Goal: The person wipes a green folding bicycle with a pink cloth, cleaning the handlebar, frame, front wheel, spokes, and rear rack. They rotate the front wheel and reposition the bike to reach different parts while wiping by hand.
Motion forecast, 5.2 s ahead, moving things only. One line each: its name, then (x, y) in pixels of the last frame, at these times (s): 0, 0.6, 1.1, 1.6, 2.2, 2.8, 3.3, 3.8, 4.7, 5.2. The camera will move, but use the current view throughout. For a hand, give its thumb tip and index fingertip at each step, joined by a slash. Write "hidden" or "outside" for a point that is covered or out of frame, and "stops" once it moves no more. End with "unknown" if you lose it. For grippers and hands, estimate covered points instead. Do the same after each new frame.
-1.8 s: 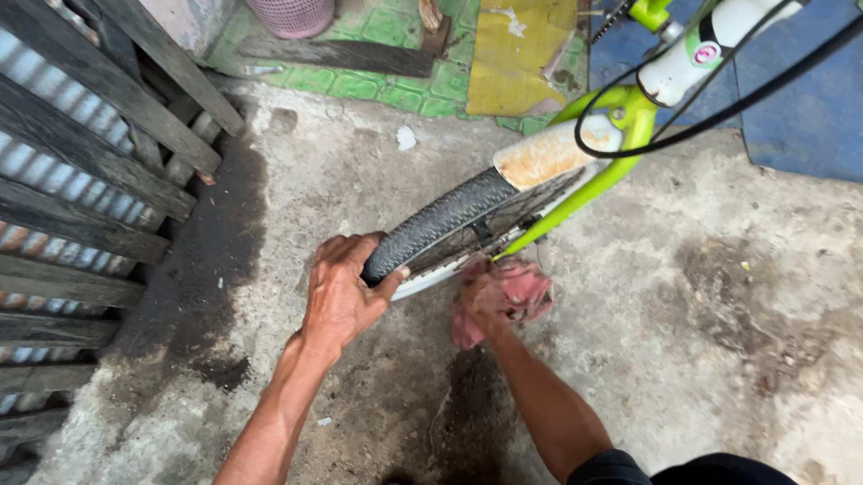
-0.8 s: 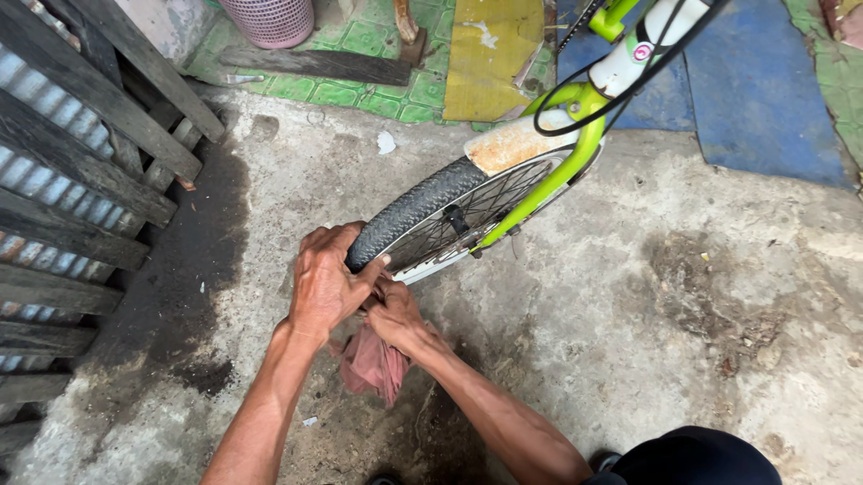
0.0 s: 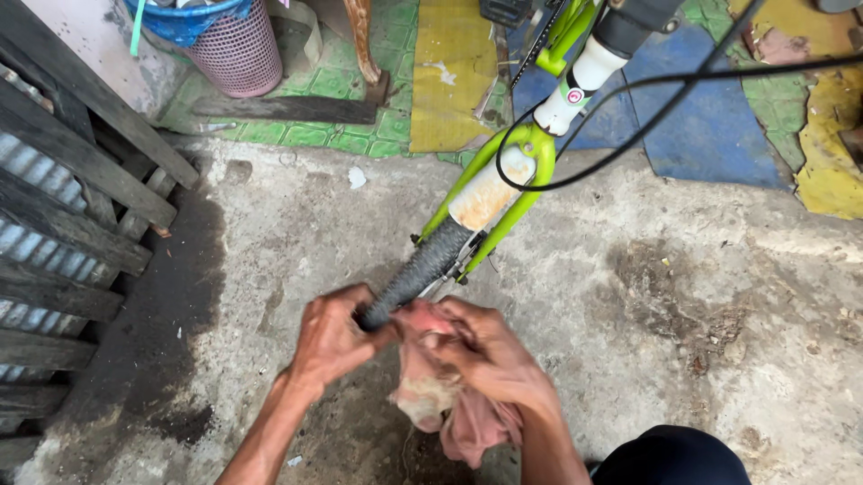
pink cloth: (448, 391) (455, 388) (399, 353) (334, 291) (467, 291) (367, 290) (419, 211) (401, 227) (364, 330) (365, 337)
green folding bicycle: (502, 186) (537, 187) (537, 187) (525, 198) (520, 202) (518, 202) (512, 186) (519, 180) (494, 194) (499, 203)
left hand: (385, 329)/(380, 310) (452, 344)/(463, 329) (324, 307)/(385, 275) (300, 255)/(329, 239) (459, 285)/(482, 275) (360, 279)/(353, 266) (426, 215)/(429, 199) (444, 211)/(447, 199) (417, 308)/(418, 308) (420, 318)/(430, 303)
right hand: (431, 343)/(428, 334) (465, 337)/(468, 325) (404, 298)/(403, 279) (578, 190)/(596, 163) (568, 153)/(561, 155) (578, 157)/(574, 150) (581, 160)/(570, 162) (586, 171)/(574, 177) (582, 277)/(550, 256) (518, 329)/(525, 305)

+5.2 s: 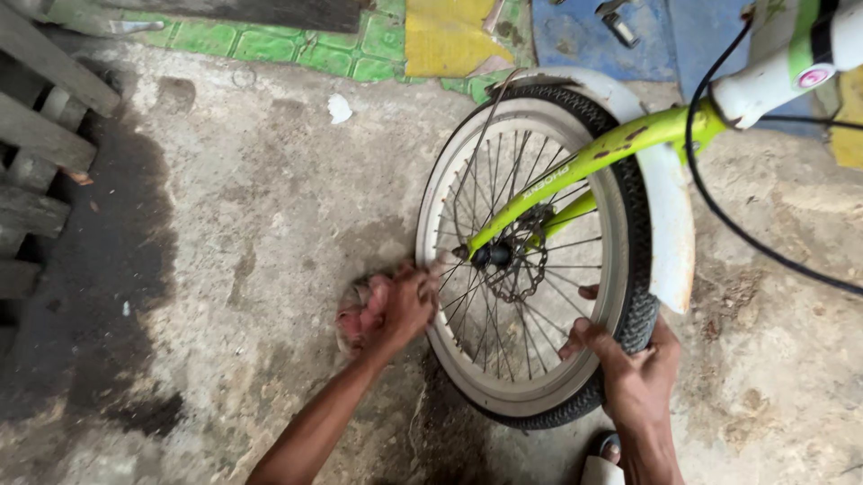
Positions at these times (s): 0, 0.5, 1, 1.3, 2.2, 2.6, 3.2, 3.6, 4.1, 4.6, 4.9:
pink cloth: (364, 310) (427, 429) (416, 440) (469, 427) (536, 354) (510, 338) (453, 281) (450, 275) (463, 286) (378, 253) (431, 190)
green folding bicycle: (587, 168) (575, 166) (581, 172) (578, 171) (594, 154) (587, 151) (590, 150) (592, 137) (598, 163) (603, 159) (605, 164)
left hand: (430, 286)/(440, 269) (470, 373)/(462, 373) (453, 362)/(460, 349) (510, 389)/(516, 373) (581, 236)/(579, 218) (572, 323)/(570, 304) (504, 220)/(486, 222) (498, 215)/(477, 216) (506, 229)/(482, 233) (361, 185)/(361, 177) (466, 154)/(465, 137)
right hand: (588, 331)/(593, 298) (588, 319)/(590, 291) (595, 317)/(594, 303) (610, 317)/(597, 305) (655, 309)/(605, 292) (634, 308)/(610, 285) (556, 373)/(573, 303) (543, 412)/(540, 322) (613, 311)/(605, 290) (613, 313)/(601, 293) (612, 322)/(601, 298)

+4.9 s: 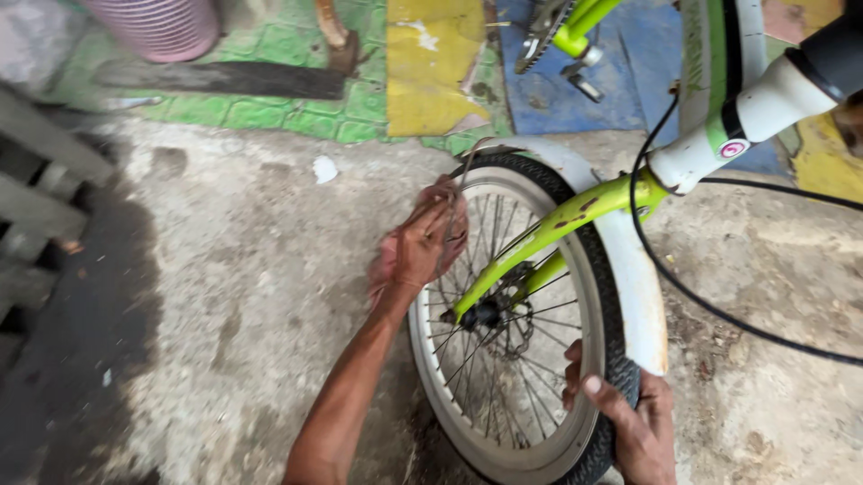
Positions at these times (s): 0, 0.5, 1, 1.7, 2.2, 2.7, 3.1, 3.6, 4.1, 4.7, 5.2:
pink cloth: (411, 249) (393, 267) (380, 290) (377, 356) (379, 340) (376, 355) (375, 354) (395, 346) (403, 330) (403, 318) (405, 312)
left hand: (443, 214)/(442, 198) (434, 234)/(442, 215) (421, 262)/(422, 245) (427, 375)/(432, 352) (420, 350)/(425, 331) (420, 356)/(420, 339) (425, 355)/(426, 344) (418, 318)/(420, 292) (420, 283)/(419, 264) (410, 250)/(407, 245) (405, 282)/(414, 267)

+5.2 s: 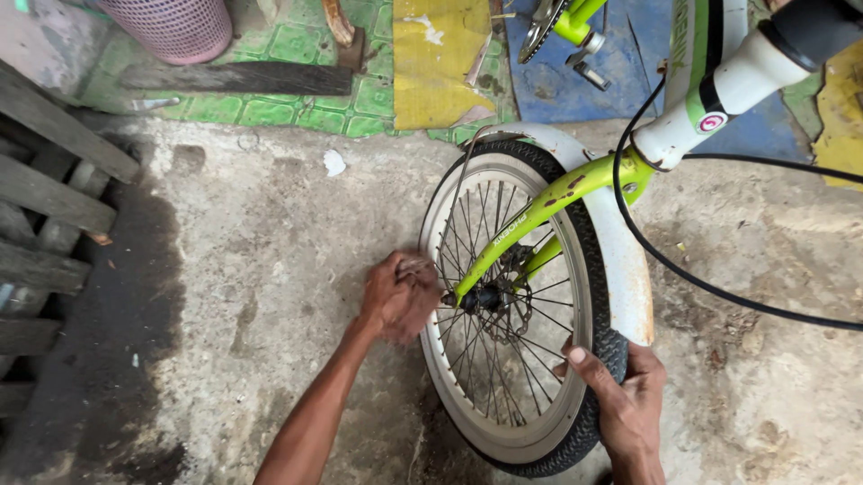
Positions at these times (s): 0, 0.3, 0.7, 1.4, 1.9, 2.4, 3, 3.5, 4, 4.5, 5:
pink cloth: (411, 299) (382, 313) (392, 310) (398, 311) (418, 313) (419, 241) (390, 271) (395, 263) (388, 268) (391, 270) (384, 282)
left hand: (412, 270)/(420, 255) (476, 286)/(459, 283) (480, 275)/(462, 280) (478, 265)/(459, 268) (430, 248)/(427, 245) (437, 217)/(433, 198) (429, 254)/(430, 239) (431, 269)/(450, 239) (428, 270)/(427, 255) (425, 278)/(442, 256) (429, 287)/(445, 264)
right hand: (576, 353)/(580, 336) (576, 351)/(590, 340) outside/(545, 394) (549, 440)/(544, 408) (600, 364)/(594, 349) (613, 366)/(607, 341) (627, 380)/(625, 344) (625, 373)/(618, 342) (621, 365)/(609, 336) stops

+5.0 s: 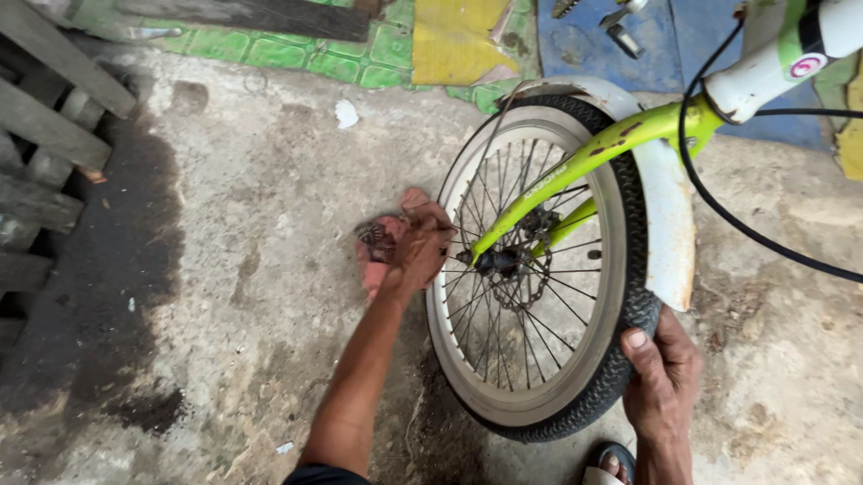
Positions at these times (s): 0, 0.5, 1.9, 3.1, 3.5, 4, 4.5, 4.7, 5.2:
pink cloth: (391, 242) (389, 251) (434, 321) (468, 223) (457, 254) (429, 293) (359, 234) (345, 245) (415, 300)
left hand: (437, 251)/(455, 230) (431, 264)/(450, 243) (430, 260)/(428, 266) (503, 93)/(496, 78) (491, 138)/(475, 124) (438, 243)/(450, 213) (319, 164)/(324, 156) (409, 229)/(413, 214) (450, 310)/(462, 273)
right hand: (635, 334)/(627, 303) (632, 334)/(623, 304) (616, 324)/(609, 308) (606, 333)/(602, 317) (606, 334)/(603, 329) (606, 329)/(612, 347) (608, 323)/(611, 342) stops

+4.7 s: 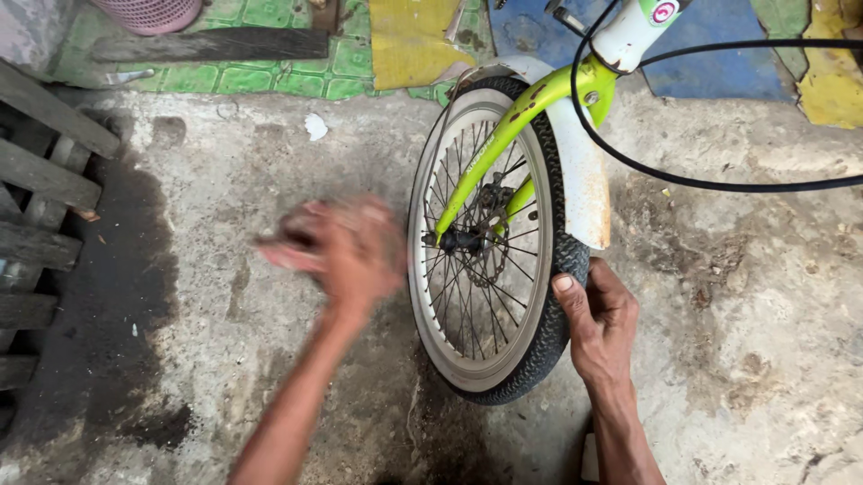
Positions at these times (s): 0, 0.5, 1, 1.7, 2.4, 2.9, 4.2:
pink cloth: (317, 240) (398, 289) (408, 275) (409, 298) (384, 308) (384, 255) (362, 304)
left hand: (374, 218)/(378, 205) (432, 296)/(439, 258) (472, 237)/(483, 216) (439, 278)/(434, 278) (455, 266)/(456, 273) (448, 265)/(443, 264) (323, 260)/(326, 267)

